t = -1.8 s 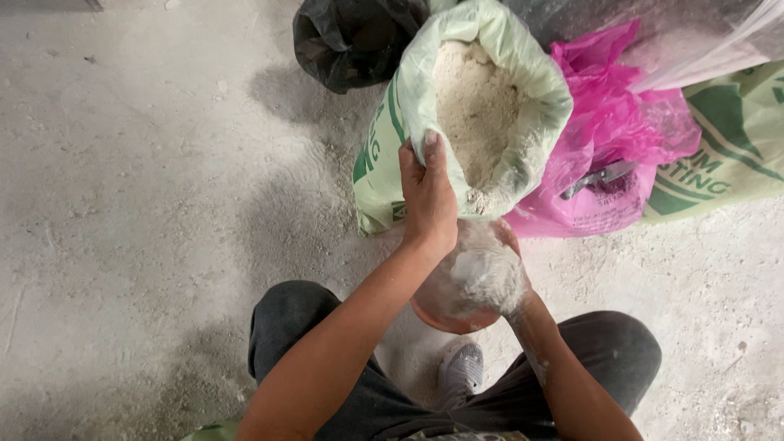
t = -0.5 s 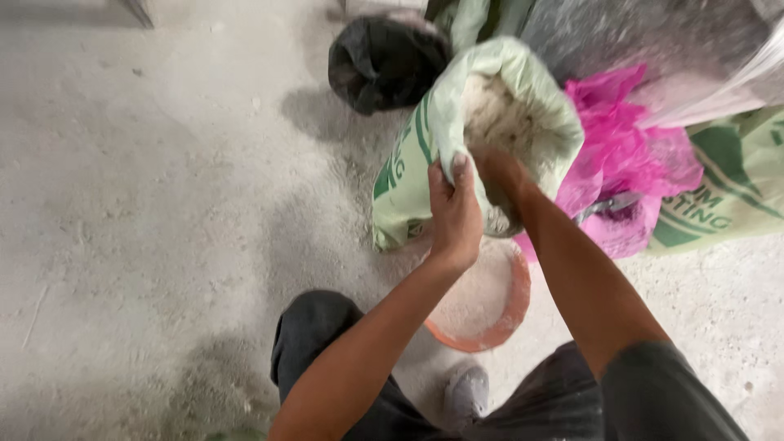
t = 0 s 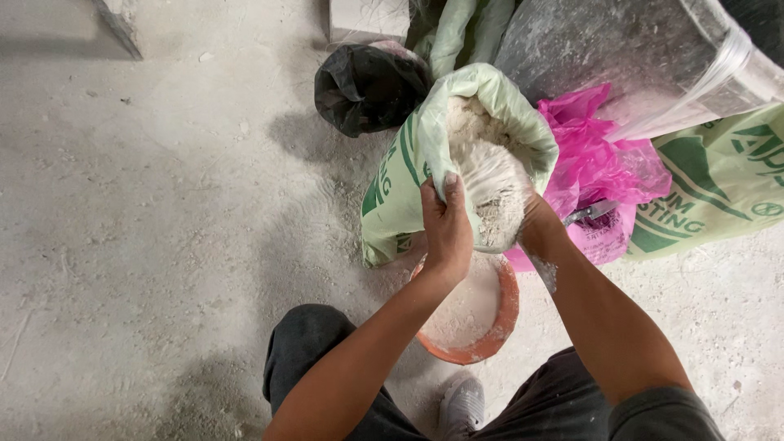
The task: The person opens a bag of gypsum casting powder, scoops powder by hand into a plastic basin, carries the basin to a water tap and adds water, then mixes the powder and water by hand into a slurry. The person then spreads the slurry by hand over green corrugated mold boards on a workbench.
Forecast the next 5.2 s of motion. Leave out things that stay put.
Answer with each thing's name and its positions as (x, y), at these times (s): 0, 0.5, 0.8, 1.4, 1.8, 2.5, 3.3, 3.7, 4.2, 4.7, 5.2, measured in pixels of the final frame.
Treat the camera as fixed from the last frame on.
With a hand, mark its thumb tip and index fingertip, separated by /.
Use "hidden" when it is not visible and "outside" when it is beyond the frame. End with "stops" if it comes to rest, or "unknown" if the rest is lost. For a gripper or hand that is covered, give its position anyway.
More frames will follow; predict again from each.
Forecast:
right hand: (484, 164)/(468, 168) (535, 265)/(535, 255) (453, 310)/(448, 296) (466, 297)/(479, 294) (529, 257)/(524, 262) (433, 178)/(434, 183) (440, 181)/(444, 177) (450, 174)/(443, 180) (520, 155)/(487, 164) (515, 263)/(481, 264) (461, 296)/(464, 291)

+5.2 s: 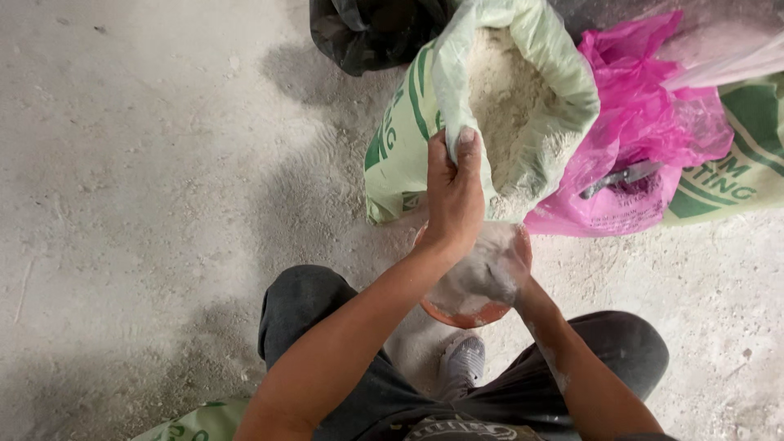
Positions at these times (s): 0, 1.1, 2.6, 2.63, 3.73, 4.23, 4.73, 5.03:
open light green gypsum powder sack: (483, 108) (491, 116) (481, 182) stops
left hand: (468, 136)/(471, 133) (437, 156)/(438, 146) outside/(696, 307) outside (441, 223)/(417, 213) outside (363, 35)/(370, 34) (369, 55)/(392, 41)
right hand: (472, 253)/(475, 247) (518, 215)/(491, 221) outside/(770, 318) outside/(718, 350) outside outside (335, 135)/(320, 147) (390, 43)/(390, 45)

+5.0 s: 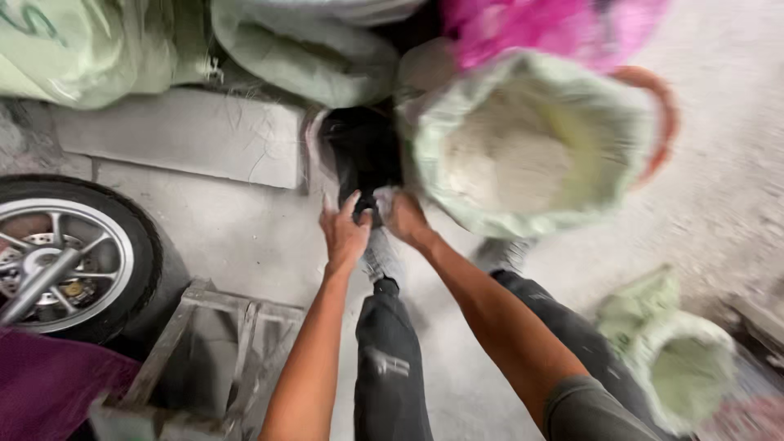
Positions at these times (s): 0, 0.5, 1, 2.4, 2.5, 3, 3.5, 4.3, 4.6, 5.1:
orange plastic basin: (643, 123) (643, 123) (643, 123) (663, 166) (671, 185) (693, 409) outside outside outside outside
black plastic bag: (364, 159) (366, 165) (370, 176) hidden hidden hidden hidden hidden hidden hidden
left hand: (371, 201)/(357, 176) (352, 200)/(342, 176) (376, 256)/(354, 234) (593, 141)/(591, 133) (603, 151)/(597, 148) (643, 334)/(611, 315) outside outside outside outside
right hand: (367, 191)/(363, 182) (352, 165)/(343, 147) (428, 190)/(425, 199) (694, 150)/(719, 137) (698, 170)/(725, 158) (685, 395)/(673, 394) outside outside outside outside

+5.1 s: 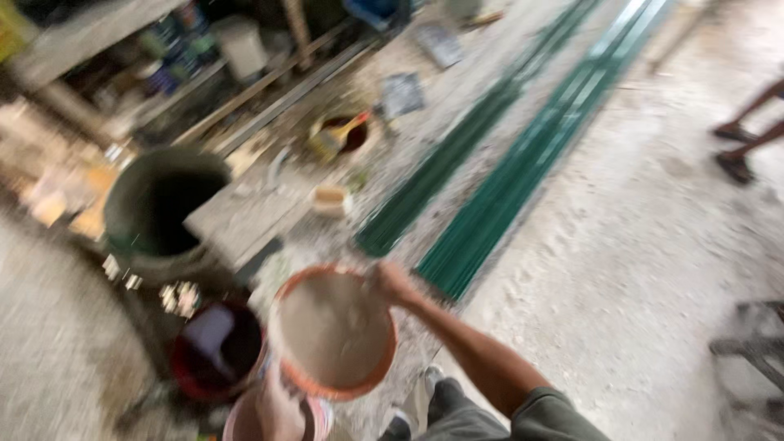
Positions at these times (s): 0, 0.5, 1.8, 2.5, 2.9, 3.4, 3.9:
orange plastic basin: (333, 332) (338, 330) (318, 321) stops
left hand: (271, 360)/(284, 358) (306, 342)/(311, 341) (544, 436)/(531, 398) outside outside/(417, 427) (449, 367)/(434, 354) (423, 378)/(412, 372)
right hand: (367, 282)/(376, 281) (392, 298)/(395, 280) (536, 411)/(521, 388) (608, 439)/outside (553, 397)/(555, 406) (536, 322)/(540, 339) (381, 212)/(381, 188)

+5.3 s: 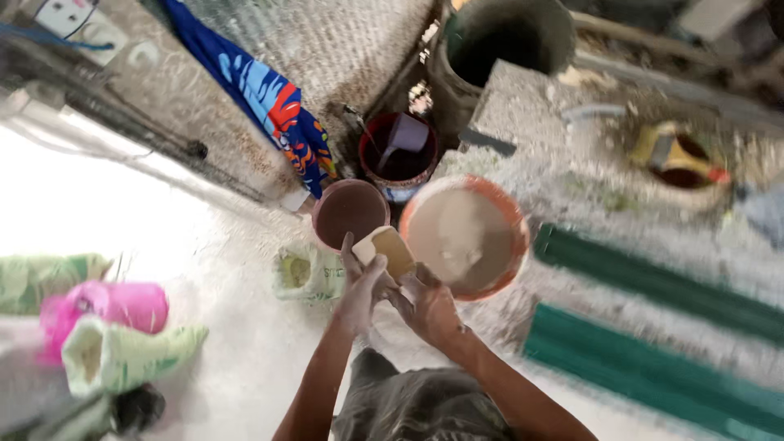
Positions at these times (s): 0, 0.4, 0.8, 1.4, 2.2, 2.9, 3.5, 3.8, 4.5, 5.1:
orange plastic basin: (464, 238) (464, 238) (464, 238) (464, 238) (468, 259) (472, 266) (474, 259) stops
cream rectangular plastic scoop container: (383, 255) (283, 289) (312, 257) (379, 201) (390, 202) (422, 197) (427, 195) (427, 194) (423, 196) (422, 188)
left hand: (373, 262)/(344, 239) (268, 277)/(296, 271) (287, 245)/(328, 236) (350, 199)/(370, 181) (381, 211)/(381, 208) (409, 203)/(415, 198) (414, 196)/(424, 205) (415, 196)/(423, 198) (409, 198)/(420, 202) (408, 192)/(413, 188)
right hand: (394, 297)/(404, 277) (435, 302)/(442, 301) (544, 271)/(568, 265) (502, 264)/(530, 253) (525, 269)/(555, 265) (539, 282)/(531, 292) (545, 272)/(545, 278) (532, 254)/(556, 249) (520, 264)/(549, 258) (534, 256)/(556, 255)

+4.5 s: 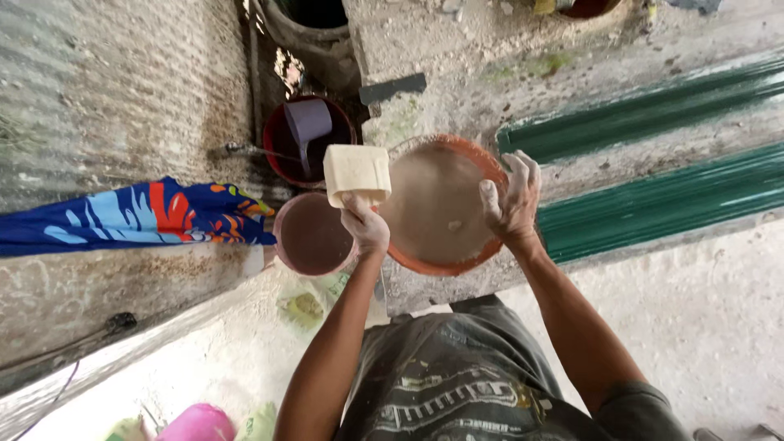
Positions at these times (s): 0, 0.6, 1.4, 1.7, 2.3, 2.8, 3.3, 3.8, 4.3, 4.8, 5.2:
orange plastic basin: (445, 206) (441, 201) (439, 200) (440, 198) (437, 192) (437, 192) (438, 191) (436, 183) stops
cream rectangular plastic scoop container: (356, 175) (350, 169) (347, 172) (347, 177) (345, 185) (340, 187) (339, 185) (343, 182) (358, 168) stops
left hand: (346, 189)/(358, 181) (340, 185)/(342, 173) (338, 187)/(340, 173) (341, 192)/(339, 180) (339, 197)/(338, 187) (336, 197)/(327, 189) (336, 196)/(329, 188) (342, 190)/(342, 181) (358, 183)/(353, 176) (362, 179)/(355, 172) (362, 179)/(355, 172)
right hand: (488, 181)/(509, 157) (495, 163)/(513, 146) (490, 161)/(503, 172) (483, 149)/(497, 162) (479, 126)/(489, 138) (480, 123)/(488, 134) (485, 120)/(489, 125) (451, 175)/(448, 153) (438, 184)/(450, 138) (433, 196)/(443, 146) (437, 214)/(448, 163)

